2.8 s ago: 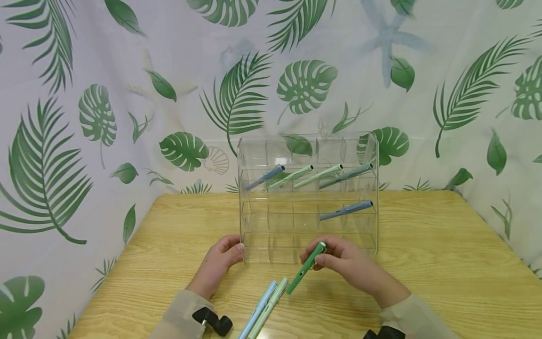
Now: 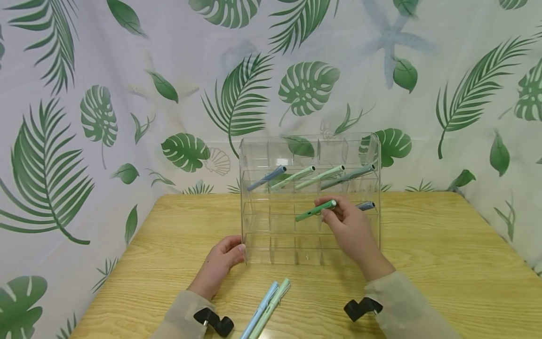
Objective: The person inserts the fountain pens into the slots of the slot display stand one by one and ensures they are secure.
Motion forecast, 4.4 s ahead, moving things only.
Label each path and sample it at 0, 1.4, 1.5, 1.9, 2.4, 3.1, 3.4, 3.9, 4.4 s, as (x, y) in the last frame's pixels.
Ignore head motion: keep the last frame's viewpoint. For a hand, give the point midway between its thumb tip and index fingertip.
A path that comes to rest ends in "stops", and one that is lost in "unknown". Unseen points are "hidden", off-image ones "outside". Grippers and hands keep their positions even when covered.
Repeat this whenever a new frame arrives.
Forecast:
right hand: (324, 202) (338, 203) (339, 203) (346, 210) (343, 226) (315, 249) (304, 257) (293, 266) (291, 278)

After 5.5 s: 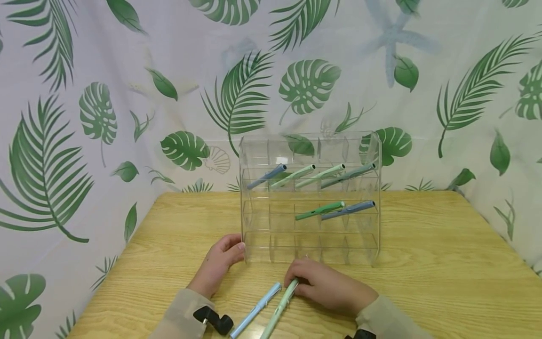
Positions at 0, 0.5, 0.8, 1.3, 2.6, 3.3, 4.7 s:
pale green fountain pen: (280, 309) (279, 305) (283, 298) (287, 291) (298, 237) (298, 216) (294, 209)
right hand: (294, 278) (298, 275) (299, 270) (299, 263) (312, 218) (315, 202) (305, 200)

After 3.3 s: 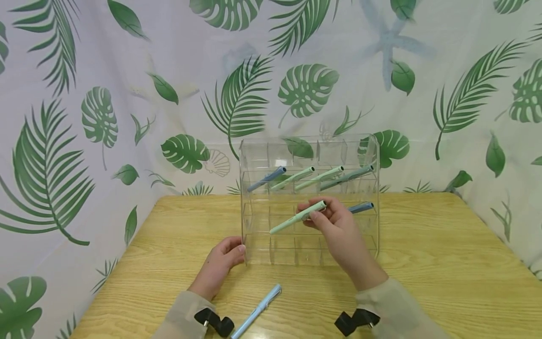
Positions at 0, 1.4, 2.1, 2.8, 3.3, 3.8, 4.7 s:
right hand: (314, 204) (304, 202) (299, 202) (310, 203) (316, 206) (320, 214) (299, 243)

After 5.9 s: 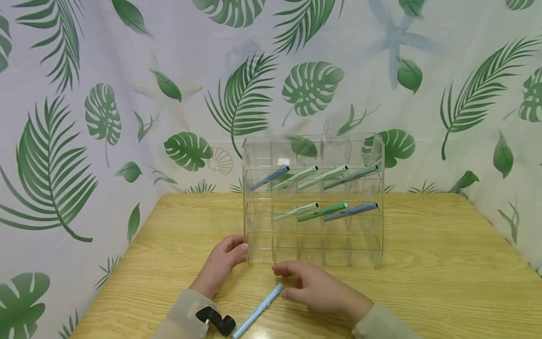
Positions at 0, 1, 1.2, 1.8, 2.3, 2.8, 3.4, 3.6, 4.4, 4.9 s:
light blue fountain pen: (259, 311) (259, 310) (259, 311) (261, 312) (265, 308) (266, 305) (275, 292) (282, 279) (283, 255) (279, 225)
right hand: (283, 269) (281, 282) (282, 283) (284, 285) (286, 280) (286, 277) (286, 267) (287, 259) (289, 231) (293, 211)

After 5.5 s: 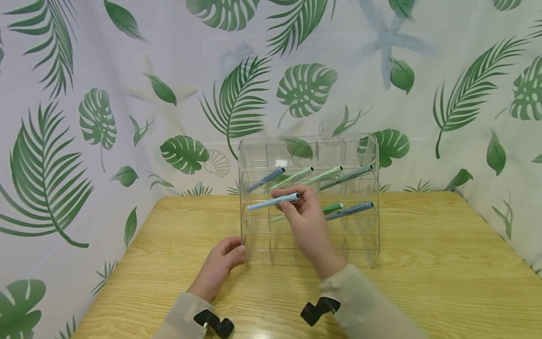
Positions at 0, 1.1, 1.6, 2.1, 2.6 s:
light blue fountain pen: (274, 202) (264, 212) stops
right hand: (289, 195) (274, 201) (281, 199) (289, 203) (299, 217)

